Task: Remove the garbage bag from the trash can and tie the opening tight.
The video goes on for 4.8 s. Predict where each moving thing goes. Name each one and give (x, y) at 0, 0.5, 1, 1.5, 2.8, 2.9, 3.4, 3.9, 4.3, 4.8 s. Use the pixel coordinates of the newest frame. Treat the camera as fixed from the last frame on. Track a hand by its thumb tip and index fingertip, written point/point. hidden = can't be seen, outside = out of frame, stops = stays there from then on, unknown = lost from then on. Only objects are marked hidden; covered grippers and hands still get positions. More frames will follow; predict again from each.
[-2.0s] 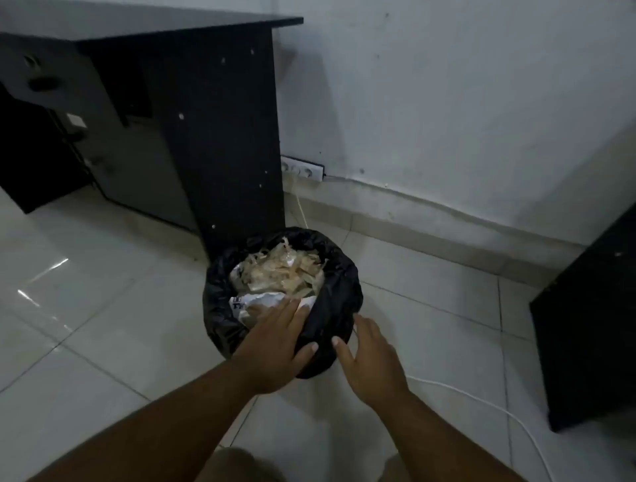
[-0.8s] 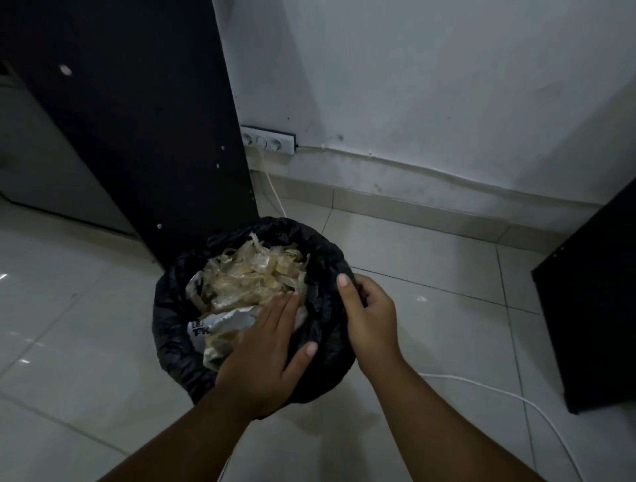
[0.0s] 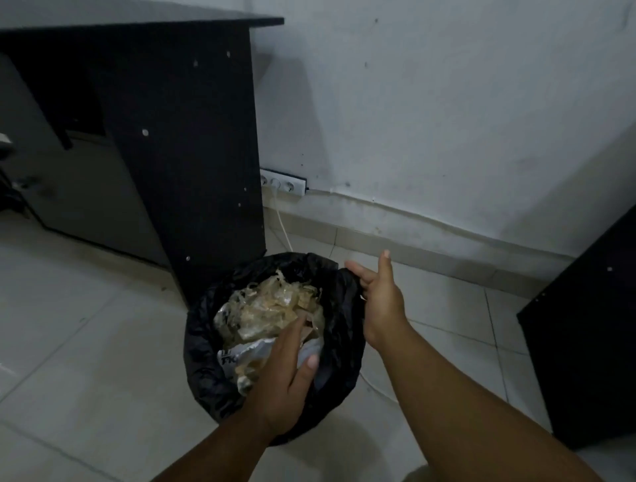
black garbage bag with red drawstring: (275, 343) (290, 322) (299, 317) (286, 308) (277, 342) (275, 345) (268, 341) (268, 341) (268, 343) (256, 343)
left hand: (314, 351)/(306, 314) (324, 223)/(336, 231) (303, 214)/(314, 235) (268, 206)/(266, 244) (207, 251)/(208, 265) (196, 240)/(206, 255) (189, 268)/(179, 253) (147, 250)/(174, 247) (188, 283)/(194, 291) (53, 193)/(136, 244)
right hand: (383, 253)/(343, 267) (382, 218)/(339, 236) (337, 221)/(337, 252) (323, 219)/(339, 244) (245, 224)/(253, 218) (216, 238)/(222, 239) (215, 194)/(228, 224) (176, 197)/(200, 195) (184, 169)/(194, 204) (127, 186)/(142, 148)

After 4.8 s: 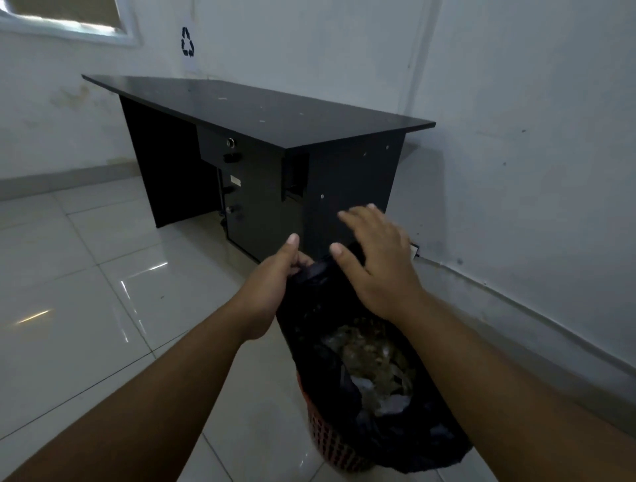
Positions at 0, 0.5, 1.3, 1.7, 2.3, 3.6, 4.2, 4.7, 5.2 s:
black garbage bag with red drawstring: (370, 370) (360, 372) (368, 380) (354, 375) (349, 378) (375, 383) (379, 385) (378, 384) (384, 383)
left hand: (295, 234)/(319, 272) (279, 247)/(301, 284) (305, 292)/(300, 292) (272, 264)/(277, 270) (227, 240)/(252, 258) (314, 347)/(283, 369) (356, 322)/(352, 356) (350, 341)/(327, 368) (357, 342)/(341, 365)
right hand: (335, 241)/(339, 217) (335, 237)/(357, 269) (364, 248)/(378, 281) (282, 263)/(296, 293) (239, 339)/(266, 255) (368, 367)/(377, 367) (359, 374)/(367, 329) (363, 378)/(373, 381) (410, 346)/(418, 329)

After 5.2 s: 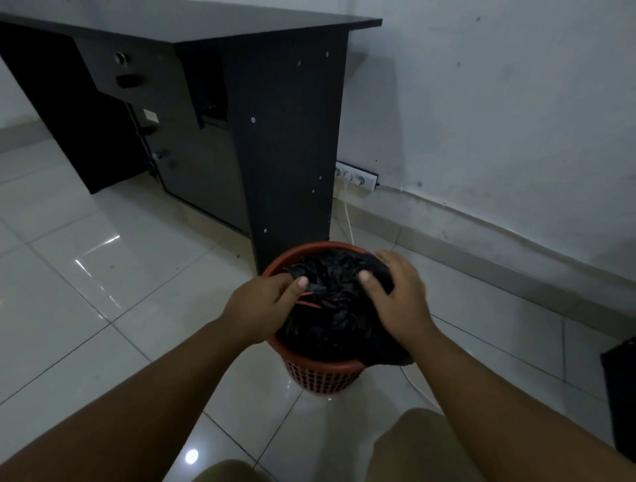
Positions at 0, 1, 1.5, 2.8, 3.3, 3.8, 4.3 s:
black garbage bag with red drawstring: (340, 310) (354, 306) (349, 305) (344, 296) (344, 296) (351, 284) (346, 286)
left hand: (305, 275)/(295, 301) (360, 236)/(359, 237) (360, 243)/(359, 254) (336, 210)/(350, 224) (335, 214)/(341, 226) (342, 212)/(372, 226) (373, 287)/(374, 322)
right hand: (362, 270)/(372, 253) (406, 182)/(375, 212) (396, 211)/(369, 218) (417, 167)/(365, 176) (380, 220)/(359, 235) (397, 176)/(375, 191) (384, 230)/(392, 235)

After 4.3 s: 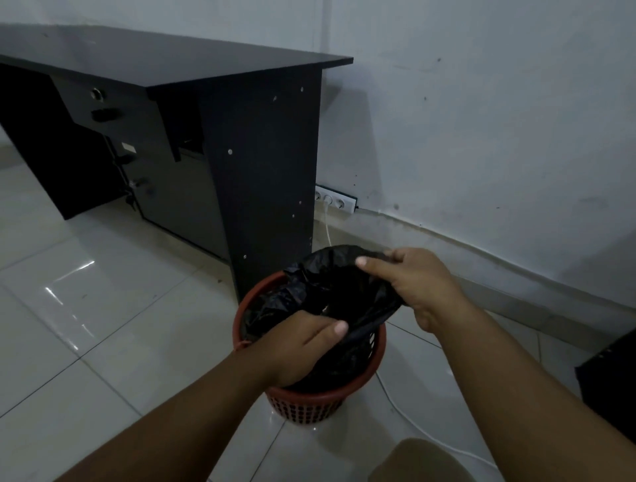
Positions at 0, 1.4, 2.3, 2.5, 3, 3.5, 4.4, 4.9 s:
black garbage bag with red drawstring: (320, 316) (319, 342) (323, 338) (319, 340) (315, 348) (310, 339) stops
left hand: (346, 317)/(349, 352) (326, 290)/(316, 273) (338, 283)/(331, 249) (375, 303)/(363, 259) (350, 312)/(346, 321) (325, 345)/(323, 339) (315, 336)/(319, 326) (302, 334)/(320, 305)
right hand: (356, 259)/(364, 263) (335, 302)/(337, 294) (354, 279)/(345, 286) (360, 267)/(353, 271) (370, 274)/(364, 284) (344, 313)/(360, 333) (325, 294)/(336, 332) (345, 301)/(362, 316)

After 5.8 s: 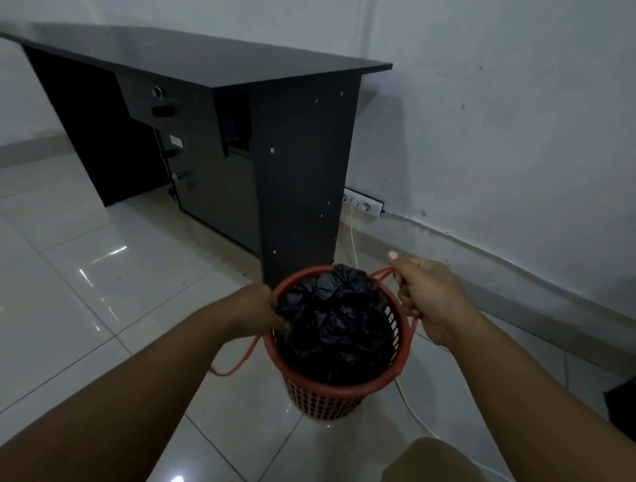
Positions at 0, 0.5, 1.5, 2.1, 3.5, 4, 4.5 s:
black garbage bag with red drawstring: (335, 324) (336, 309) (345, 290) (339, 295) (343, 289) stops
left hand: (290, 327)/(278, 327) (321, 170)/(308, 195) (357, 151)/(360, 175) (338, 180)/(331, 194) (350, 158)/(353, 171) (353, 155)/(343, 175) (355, 148)/(357, 162)
right hand: (390, 253)/(405, 281) (367, 197)/(366, 229) (364, 116)/(369, 156) (347, 140)/(340, 173) (353, 175)/(356, 160) (365, 158)/(355, 167) (365, 123)/(364, 121)

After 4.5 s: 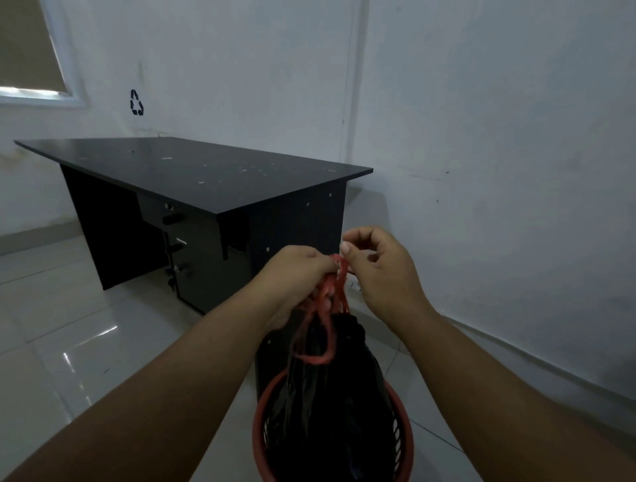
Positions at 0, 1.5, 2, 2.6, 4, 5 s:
black garbage bag with red drawstring: (331, 403) (332, 412) (333, 412) (331, 420) (331, 428) (335, 416)
left hand: (338, 264)/(340, 276) (306, 312)/(291, 299) (316, 325)/(305, 349) (321, 381)/(319, 358) (326, 385)/(313, 418) (309, 383)/(327, 389)
right hand: (345, 245)/(344, 243) (402, 335)/(400, 350) (345, 317)/(345, 325) (358, 344)/(360, 358) (364, 409)/(376, 386) (314, 434)/(332, 387)

